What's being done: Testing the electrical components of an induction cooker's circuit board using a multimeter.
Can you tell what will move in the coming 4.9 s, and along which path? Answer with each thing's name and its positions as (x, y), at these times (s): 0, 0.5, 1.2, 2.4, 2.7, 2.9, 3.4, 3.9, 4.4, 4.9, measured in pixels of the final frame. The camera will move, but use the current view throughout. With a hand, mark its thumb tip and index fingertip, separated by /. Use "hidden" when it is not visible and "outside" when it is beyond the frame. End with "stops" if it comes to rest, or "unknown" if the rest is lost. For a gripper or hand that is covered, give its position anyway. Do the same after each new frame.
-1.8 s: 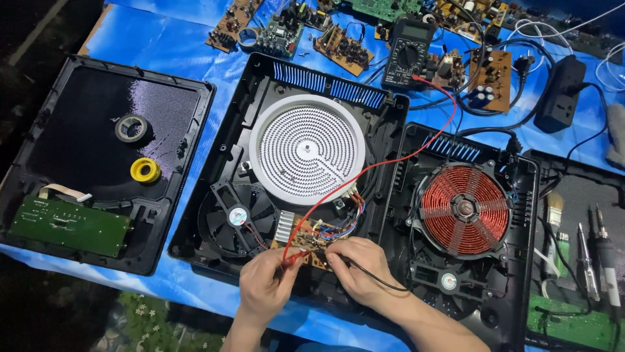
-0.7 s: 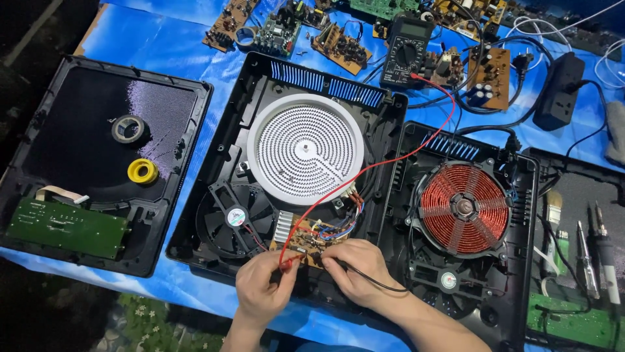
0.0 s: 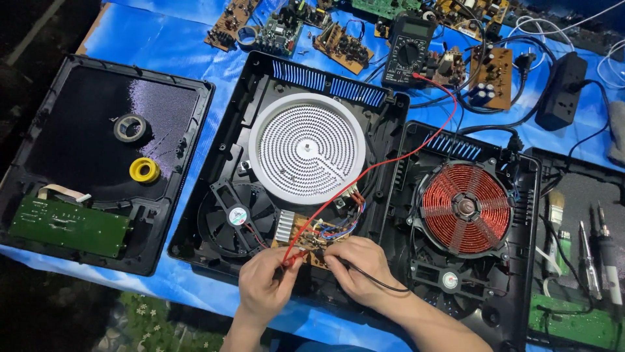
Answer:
red multimeter probe: (294, 258) (297, 260) (297, 260) (299, 258) (297, 260) (295, 262) (299, 267) (303, 269) stops
left hand: (299, 262)/(294, 255) (302, 266)/(298, 257) (302, 265)/(297, 255) (304, 265)/(299, 256) (302, 265)/(299, 256) (301, 265)/(296, 257) (303, 272)/(300, 265) (310, 275)/(306, 268) (310, 267)/(304, 261) (311, 269)/(305, 262)
right hand: (327, 255)/(326, 256) (336, 250)/(335, 256) (334, 252)/(333, 258) (333, 256)/(333, 263) (339, 252)/(338, 261) (340, 251)/(339, 260) (341, 252)/(340, 259) (340, 252)/(337, 260) (331, 253)/(334, 258) (333, 254)/(336, 260)

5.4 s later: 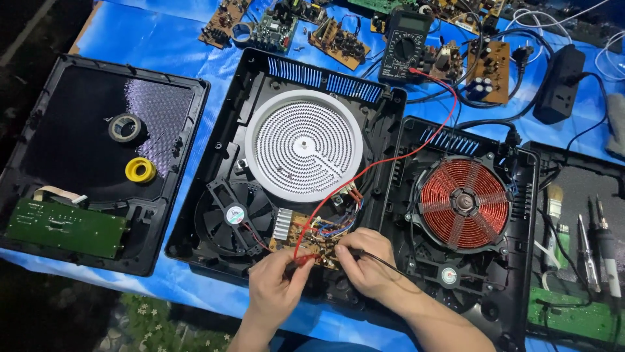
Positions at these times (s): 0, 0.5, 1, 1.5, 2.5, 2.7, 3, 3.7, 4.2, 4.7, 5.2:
red multimeter probe: (304, 259) (297, 258) (299, 258) (308, 261) (307, 267) (308, 266) (309, 266) (318, 270) stops
left hand: (310, 262)/(306, 255) (300, 260)/(297, 253) (303, 261)/(298, 259) (313, 265)/(307, 262) (313, 272)/(308, 262) (313, 273)/(307, 264) (314, 273)/(308, 264) (325, 272)/(319, 270) (330, 279)/(324, 274) (331, 277)/(325, 273) (329, 278)/(321, 269)

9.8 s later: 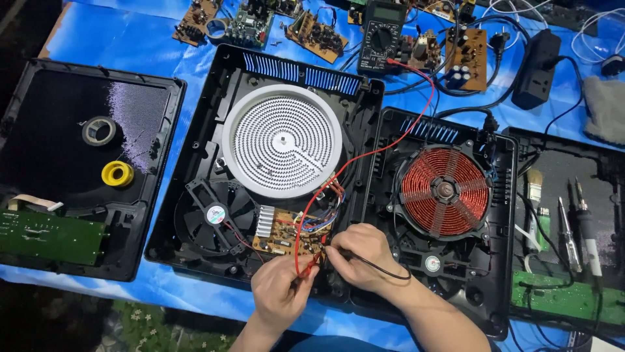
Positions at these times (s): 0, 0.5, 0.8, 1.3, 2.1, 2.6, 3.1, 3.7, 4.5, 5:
red multimeter probe: (309, 268) (311, 268) (311, 268) (310, 268) (314, 270) (295, 265) (294, 251) (298, 251) stops
black multimeter probe: (343, 251) (344, 252) (344, 254) (349, 250) (346, 250) (355, 242) (349, 249) (341, 251) (342, 248) (356, 242)
left hand: (316, 270)/(307, 268) (318, 272)/(312, 265) (318, 272)/(311, 265) (317, 274)/(309, 268) (320, 273)/(315, 268) (298, 271)/(292, 264) (300, 253)/(293, 253) (303, 253)/(297, 256) (305, 251)/(300, 252) (301, 251)/(296, 249)
right hand: (327, 245)/(334, 250) (328, 245)/(337, 251) (328, 248)/(336, 252) (332, 243)/(339, 248) (332, 243)/(339, 248) (341, 234)/(346, 240) (333, 242)/(342, 247) (325, 245)/(334, 248) (326, 243)/(336, 247) (336, 236)/(346, 241)

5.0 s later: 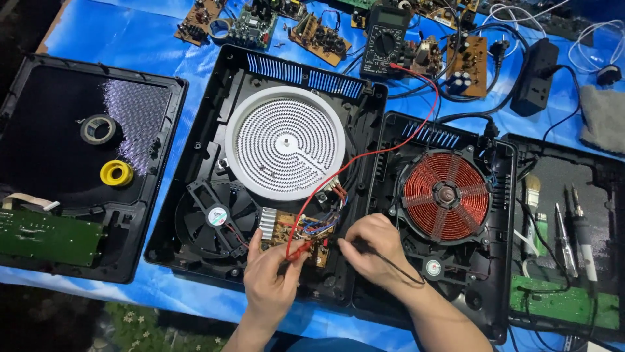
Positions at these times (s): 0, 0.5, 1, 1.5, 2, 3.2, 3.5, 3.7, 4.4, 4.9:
red multimeter probe: (300, 250) (302, 250) (304, 248) (307, 252) (317, 261) (317, 256) (318, 256) (318, 256) (316, 256) (323, 255)
black multimeter probe: (357, 245) (348, 248) (347, 248) (346, 247) (347, 249) (342, 256) (342, 259) (341, 260) (335, 266) (359, 244)
left hand: (302, 255)/(298, 252) (304, 255)/(301, 252) (304, 255)/(301, 253) (307, 256)/(308, 259) (311, 261)/(310, 264) (317, 270)/(315, 272) stops
right hand: (338, 239)/(348, 244) (329, 243)/(340, 246) (329, 244)/(339, 245) (330, 242)/(338, 243) (327, 246)/(334, 242) (331, 250)/(332, 246) (328, 254)/(332, 250) (330, 254)/(334, 251) (327, 258)/(337, 260) (344, 241)/(349, 245)

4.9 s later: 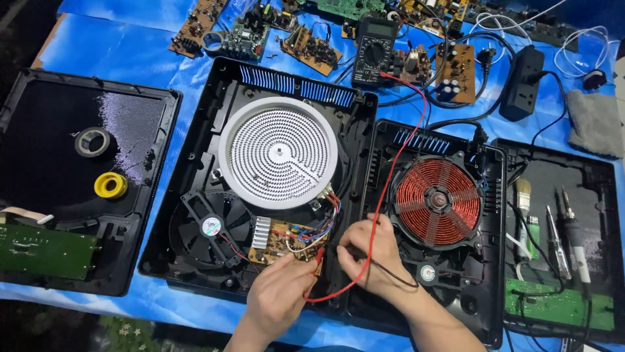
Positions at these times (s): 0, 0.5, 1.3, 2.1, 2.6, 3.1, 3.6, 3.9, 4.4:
red multimeter probe: (318, 263) (315, 260) (308, 261) (296, 264) (297, 266) (296, 262) (298, 260) (294, 261) (289, 264)
black multimeter probe: (353, 251) (351, 248) (352, 252) (338, 263) stops
left hand: (309, 280)/(311, 280) (302, 272)/(310, 272) (304, 268)/(304, 263) (300, 265)/(297, 260) (302, 267)/(299, 263) (299, 265)/(297, 258) (300, 263)/(300, 257) (300, 264)/(296, 257) (294, 265)/(289, 260)
right hand: (339, 248)/(344, 252) (337, 245)/(340, 249) (336, 247)/(338, 247) (321, 262)/(327, 262) (322, 261)/(328, 263) (324, 254)/(332, 257) (324, 255)/(332, 257) (324, 255)/(331, 258) (322, 259)/(330, 261)

